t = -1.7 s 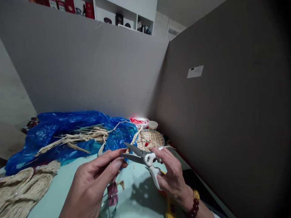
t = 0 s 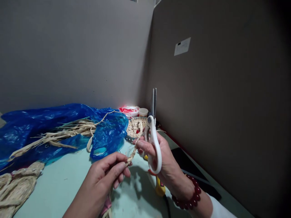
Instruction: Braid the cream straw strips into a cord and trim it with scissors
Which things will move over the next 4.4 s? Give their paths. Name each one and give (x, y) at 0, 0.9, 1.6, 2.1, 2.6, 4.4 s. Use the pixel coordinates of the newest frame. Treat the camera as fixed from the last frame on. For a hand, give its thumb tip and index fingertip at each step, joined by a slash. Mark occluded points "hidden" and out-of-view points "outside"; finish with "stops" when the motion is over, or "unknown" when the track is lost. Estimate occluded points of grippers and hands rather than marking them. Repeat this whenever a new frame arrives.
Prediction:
white-handled scissors: (152, 130) (156, 126) (150, 131) (152, 130) (153, 131) (131, 153)
braided cream straw cord: (131, 157) (137, 157) (133, 155) (130, 153) (128, 153) (103, 140)
left hand: (132, 161)/(131, 167) (136, 164)/(136, 177) (133, 159)/(131, 167) (131, 159)/(129, 169) (127, 159)/(129, 158) (100, 149)/(105, 145)
right hand: (136, 142)/(140, 136) (143, 136)/(146, 135) (136, 145)/(140, 139) (137, 143)/(141, 137) (135, 146)/(139, 137) (143, 159)/(133, 142)

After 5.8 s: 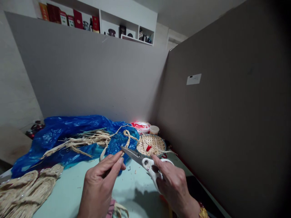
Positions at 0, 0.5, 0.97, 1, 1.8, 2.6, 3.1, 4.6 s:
white-handled scissors: (148, 164) (147, 166) (149, 165) (149, 164) (178, 154) (192, 149) (157, 162) (148, 151)
braided cream straw cord: (126, 148) (126, 149) (127, 147) (127, 147) (149, 174) (145, 160) (126, 162) (135, 169)
left hand: (123, 161)/(126, 164) (122, 162)/(124, 166) (122, 162)/(125, 165) (122, 163)/(125, 164) (137, 180)/(146, 174) (135, 163)/(133, 163) (119, 148)/(117, 143) (131, 158)/(129, 156)
right hand: (162, 173)/(152, 156) (157, 174)/(148, 162) (164, 174)/(152, 157) (164, 174)/(152, 157) (164, 160)/(164, 150) (176, 149)/(178, 144) (144, 172)/(148, 165) (134, 165)/(142, 153)

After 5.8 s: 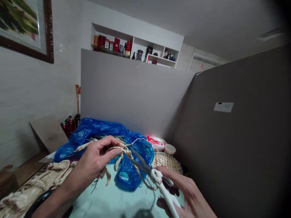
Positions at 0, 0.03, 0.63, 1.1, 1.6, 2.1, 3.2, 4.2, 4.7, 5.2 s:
white-handled scissors: (156, 176) (155, 176) (152, 175) (152, 177) (152, 180) (154, 182) (150, 173) (150, 175) stops
braided cream straw cord: (130, 157) (130, 157) (129, 156) (128, 159) (130, 162) (130, 161) (126, 148) (128, 154) (129, 155) (132, 158)
left hand: (124, 147)/(121, 151) (124, 147)/(121, 150) (125, 147)/(123, 151) (125, 150)/(122, 153) (125, 149)/(121, 152) (125, 152)/(122, 155) (133, 153)/(133, 156) (134, 159)/(130, 166) (133, 161)/(132, 167) (136, 165)/(135, 169)
right hand: (161, 198)/(156, 170) (160, 197)/(155, 170) (159, 193)/(149, 175) (156, 194)/(148, 182) (150, 202)/(147, 190) (154, 195)/(153, 197) (166, 186)/(158, 166) (164, 191)/(154, 169) (161, 190)/(152, 170) (159, 189)/(153, 166)

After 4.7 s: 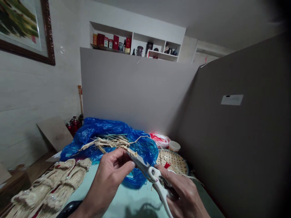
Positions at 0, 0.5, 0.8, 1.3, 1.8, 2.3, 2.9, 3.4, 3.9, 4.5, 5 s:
white-handled scissors: (154, 174) (155, 174) (154, 174) (158, 174) (159, 175) (158, 175) (157, 175) (174, 167) (167, 164) (173, 162) (174, 160)
braided cream straw cord: (132, 153) (135, 157) (135, 156) (138, 159) (138, 163) (140, 163) (146, 167) (147, 172) (166, 203) (161, 199) (161, 199)
left hand: (136, 160)/(136, 166) (140, 163)/(139, 168) (141, 163)/(140, 165) (143, 166)/(142, 168) (142, 169)/(142, 174) (144, 170)/(142, 174) (150, 175)/(148, 176) (147, 167)/(146, 172) (163, 193)/(162, 204) (161, 181)/(159, 187) (160, 180)/(158, 184)
right hand: (167, 188)/(157, 169) (165, 187)/(157, 165) (169, 190)/(158, 166) (173, 183)/(162, 161) (177, 186)/(164, 162) (179, 186)/(163, 164) (177, 194)/(160, 162) (165, 181)/(162, 167) (159, 191)/(160, 163) (164, 184)/(164, 168) (163, 179)/(164, 164)

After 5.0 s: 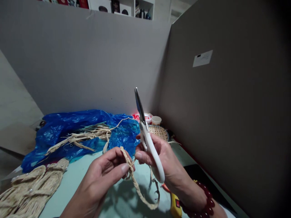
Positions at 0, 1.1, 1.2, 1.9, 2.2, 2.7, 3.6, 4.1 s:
white-handled scissors: (146, 134) (148, 132) (148, 133) (142, 138) (142, 137) (142, 141) (132, 147) (129, 150)
braided cream straw cord: (134, 179) (132, 182) (132, 182) (133, 184) (133, 183) (131, 185) (134, 183) hidden
left hand: (132, 160)/(132, 163) (133, 165)/(127, 170) (133, 165)/(126, 171) (130, 167)/(128, 171) (129, 166)/(128, 172) (130, 165)/(132, 171) (124, 161)/(124, 156) (132, 161)/(131, 156)
right hand: (134, 159)/(139, 142) (133, 167)/(142, 140) (132, 165)/(140, 141) (134, 169)/(138, 140) (133, 172)/(135, 143) (130, 175)/(136, 143) (125, 169)/(132, 149) (137, 174)/(132, 146)

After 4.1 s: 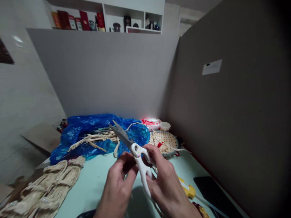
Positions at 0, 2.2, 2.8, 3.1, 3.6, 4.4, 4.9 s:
white-handled scissors: (137, 153) (142, 152) (146, 147) (145, 146) (143, 145) (147, 144) (145, 145)
braided cream straw cord: hidden (139, 180) (142, 181) (144, 182) (142, 173) stops
left hand: (141, 162)/(140, 158) (133, 168)/(148, 165) (138, 162)/(140, 163) (136, 166)/(137, 159) (135, 164)/(132, 152) (134, 159)/(133, 149) (139, 161)/(140, 156)
right hand: (145, 175)/(140, 149) (144, 168)/(145, 144) (137, 173)/(142, 135) (138, 174)/(143, 137) (140, 180)/(141, 140) (145, 171)/(141, 146) (145, 170)/(141, 147)

